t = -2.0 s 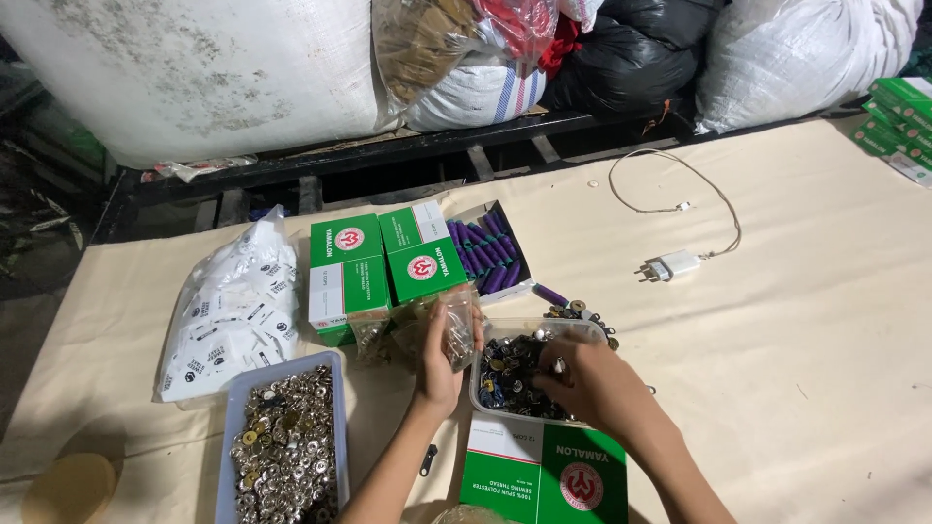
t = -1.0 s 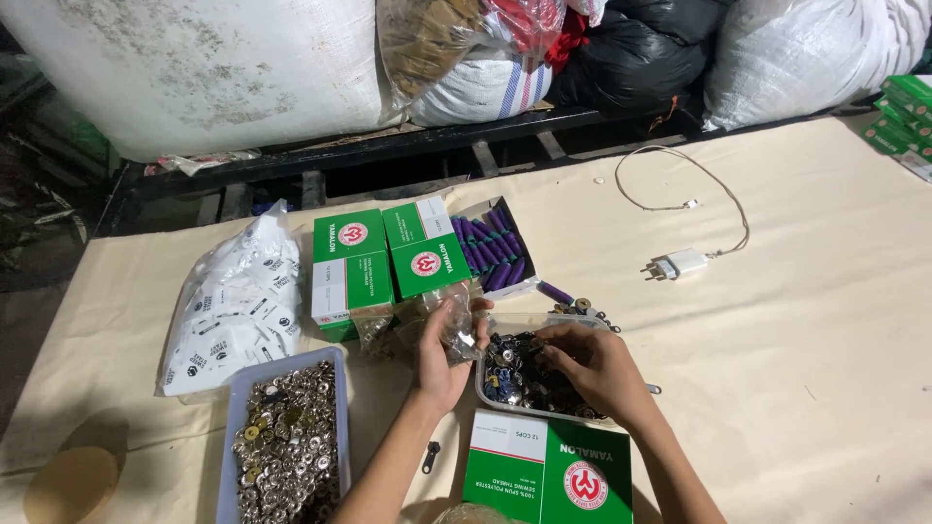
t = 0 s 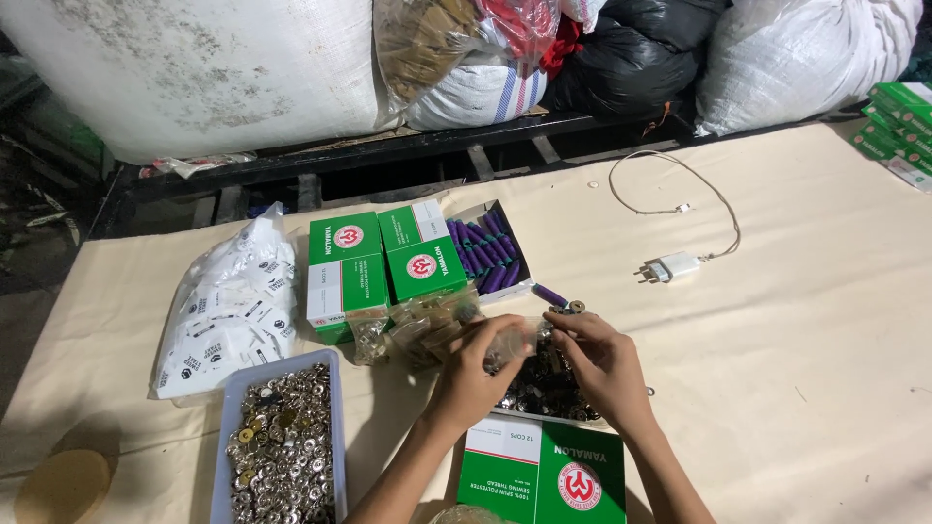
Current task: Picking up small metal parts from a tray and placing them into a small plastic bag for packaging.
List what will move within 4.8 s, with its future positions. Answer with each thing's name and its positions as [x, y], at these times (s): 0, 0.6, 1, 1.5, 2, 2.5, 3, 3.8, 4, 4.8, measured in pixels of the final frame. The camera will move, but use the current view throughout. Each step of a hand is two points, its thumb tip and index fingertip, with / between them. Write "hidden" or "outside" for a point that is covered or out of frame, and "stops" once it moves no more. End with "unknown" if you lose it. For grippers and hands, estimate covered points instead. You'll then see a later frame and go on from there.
small clear plastic bag: [508, 346] [507, 340] [461, 327] [481, 327] [476, 327] [506, 344] [476, 329] [450, 326] [444, 320] [453, 315]
left hand: [525, 351]/[524, 322] [524, 346]/[520, 330] [450, 306]/[462, 309] [487, 322]/[485, 303] [482, 321]/[476, 299] [525, 351]/[520, 324] [490, 325]/[486, 310] [443, 300]/[448, 302] [454, 302]/[452, 294] [472, 316]/[470, 298]
right hand: [553, 336]/[547, 315] [565, 340]/[550, 323] [542, 353]/[536, 346] [538, 378]/[538, 369] [548, 343]/[545, 328] [558, 336]/[556, 330] [516, 384]/[521, 354] [512, 386]/[514, 352] [496, 409]/[491, 344] [551, 358]/[541, 339]

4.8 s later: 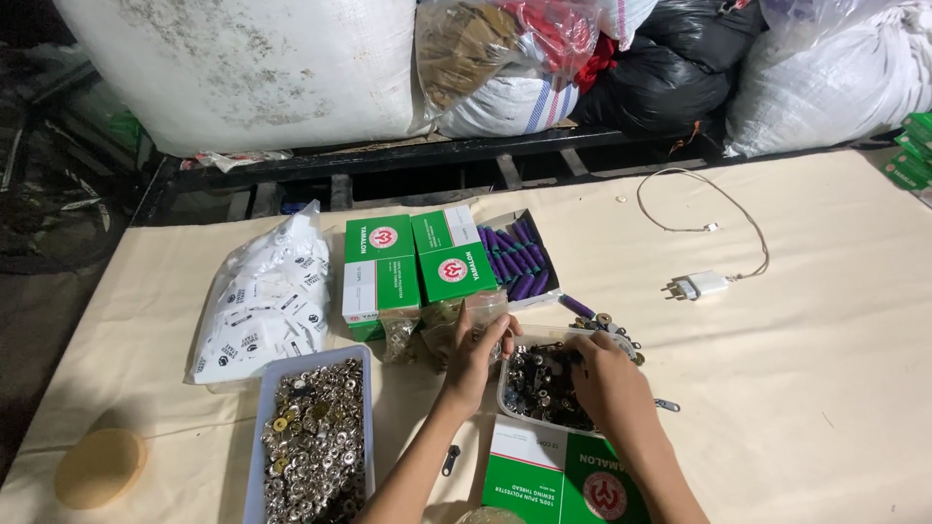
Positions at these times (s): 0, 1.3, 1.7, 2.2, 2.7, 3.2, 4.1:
small clear plastic bag: [488, 319] [483, 323] [482, 314] [502, 327] [514, 338] [536, 362] [492, 332]
left hand: [507, 320]/[504, 302] [464, 314]/[495, 290] [490, 307]/[473, 277] [519, 323]/[510, 309] [538, 341]/[535, 341] [551, 369]/[555, 350] [488, 309]/[507, 319]
right hand: [578, 367]/[569, 348] [540, 393]/[534, 367] [548, 370]/[549, 370] [575, 341]/[569, 330] [591, 337]/[588, 336] [566, 348]/[554, 343] [539, 382]/[544, 368]

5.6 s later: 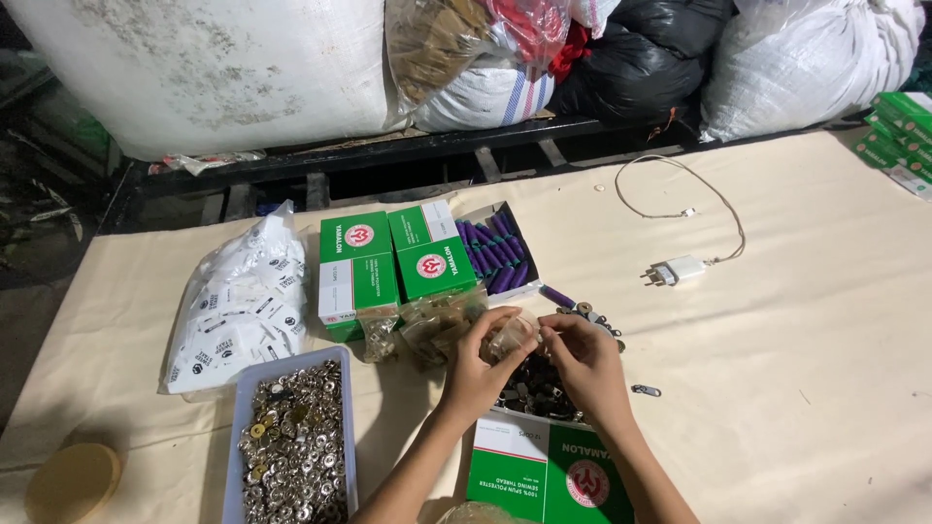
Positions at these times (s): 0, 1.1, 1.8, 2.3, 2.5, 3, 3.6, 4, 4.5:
small clear plastic bag: [510, 336] [460, 327] [468, 325] [476, 312] [482, 319] [501, 336] [505, 343] [464, 319] [467, 317]
left hand: [534, 343]/[520, 311] [430, 302]/[455, 299] [459, 306]/[477, 307] [492, 313]/[478, 284] [508, 323]/[493, 289] [528, 344]/[516, 311] [528, 352]/[522, 314] [457, 308]/[477, 296] [485, 322]/[467, 293]
right hand: [542, 330]/[538, 322] [527, 364]/[535, 333] [514, 374]/[495, 332] [517, 381]/[508, 362] [516, 372]/[513, 362] [546, 329]/[543, 313] [534, 344]/[516, 327] [539, 354]/[543, 333] [493, 395]/[512, 348]

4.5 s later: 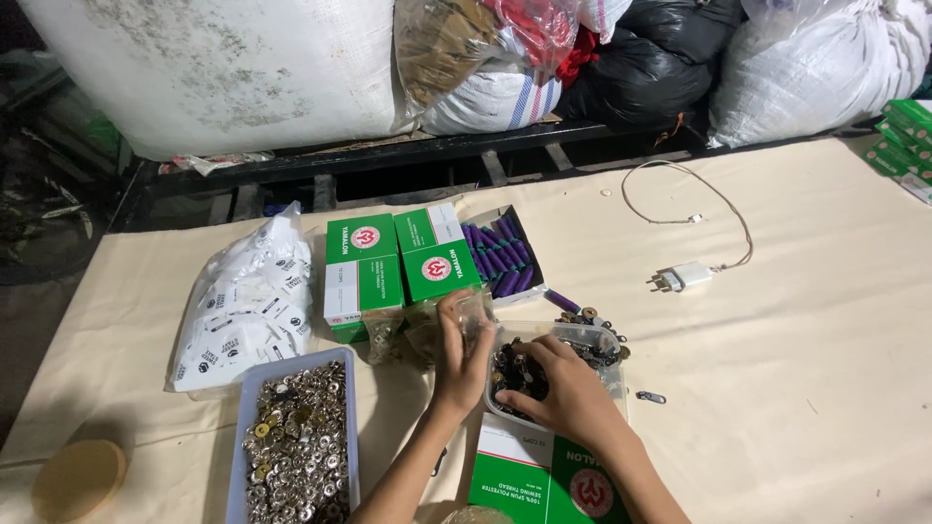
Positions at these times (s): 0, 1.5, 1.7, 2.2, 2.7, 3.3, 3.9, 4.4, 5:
small clear plastic bag: [470, 320] [497, 347] [497, 348] [497, 349] [495, 349] [497, 346] [508, 351] stops
left hand: [488, 325]/[471, 295] [521, 351]/[522, 336] [521, 348]/[525, 337] [522, 349]/[524, 344] [511, 340]/[511, 343] [517, 342]/[515, 336] [532, 358]/[532, 337] [532, 354]/[533, 333] [529, 354]/[530, 342]
right hand: [496, 398]/[516, 351] [549, 347]/[528, 325] [544, 353]/[528, 325] [539, 344]/[532, 327] [533, 347]/[536, 341] [521, 392]/[524, 353] [545, 338]/[534, 342] [557, 359]/[529, 337] [536, 358]/[522, 346]

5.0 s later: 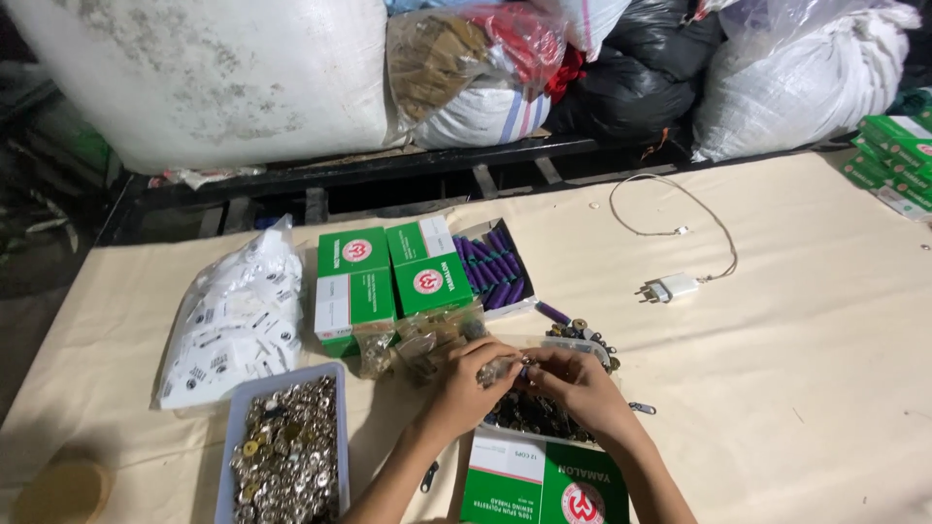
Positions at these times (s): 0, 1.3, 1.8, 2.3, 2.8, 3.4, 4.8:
small clear plastic bag: [497, 370] [479, 360] [473, 356] [479, 357] [481, 359] [485, 358] [495, 365]
left hand: [520, 368]/[520, 356] [501, 361]/[489, 359] [487, 353]/[487, 346] [492, 355]/[490, 347] [495, 357]/[491, 350] [497, 358]/[492, 350] [494, 377]/[499, 345]
right hand: [526, 372]/[513, 360] [552, 414]/[547, 405] [552, 378]/[536, 359] [538, 397]/[544, 379] [551, 407]/[558, 406] [543, 403]/[541, 396] [524, 360]/[507, 340]

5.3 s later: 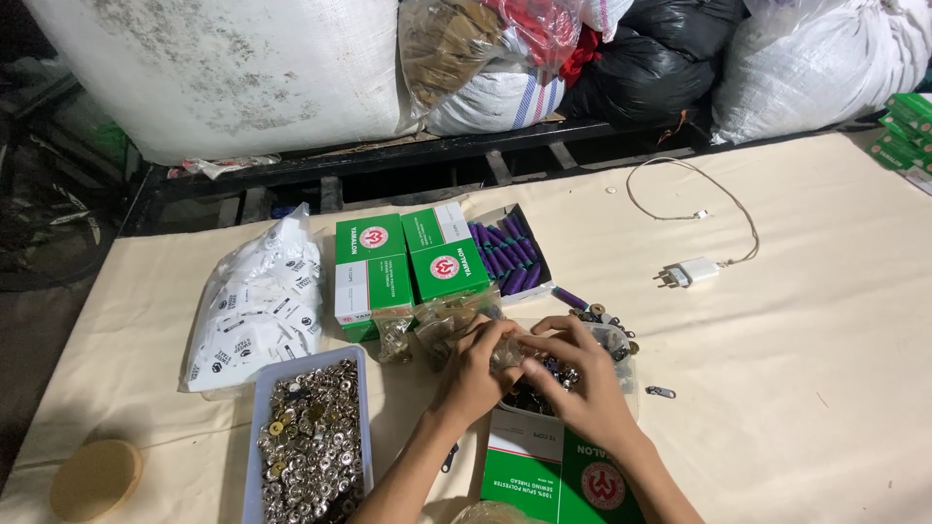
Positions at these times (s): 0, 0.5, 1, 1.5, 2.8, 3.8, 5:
small clear plastic bag: [507, 352] [509, 333] [483, 327] [481, 328] [478, 328] [499, 342] [510, 348]
silver zipper slider: hidden hidden hidden hidden hidden [523, 366] [547, 333]
left hand: [519, 360]/[519, 333] [515, 355]/[504, 331] [511, 337]/[491, 325] [500, 325]/[495, 315] [499, 327]/[493, 317] [521, 346]/[510, 323] [537, 361]/[518, 334]
right hand: [523, 363]/[515, 336] [549, 342]/[543, 319] [524, 380]/[524, 345] [526, 374]/[531, 375] [533, 377]/[530, 366] [535, 375]/[530, 362] [553, 343]/[562, 334]

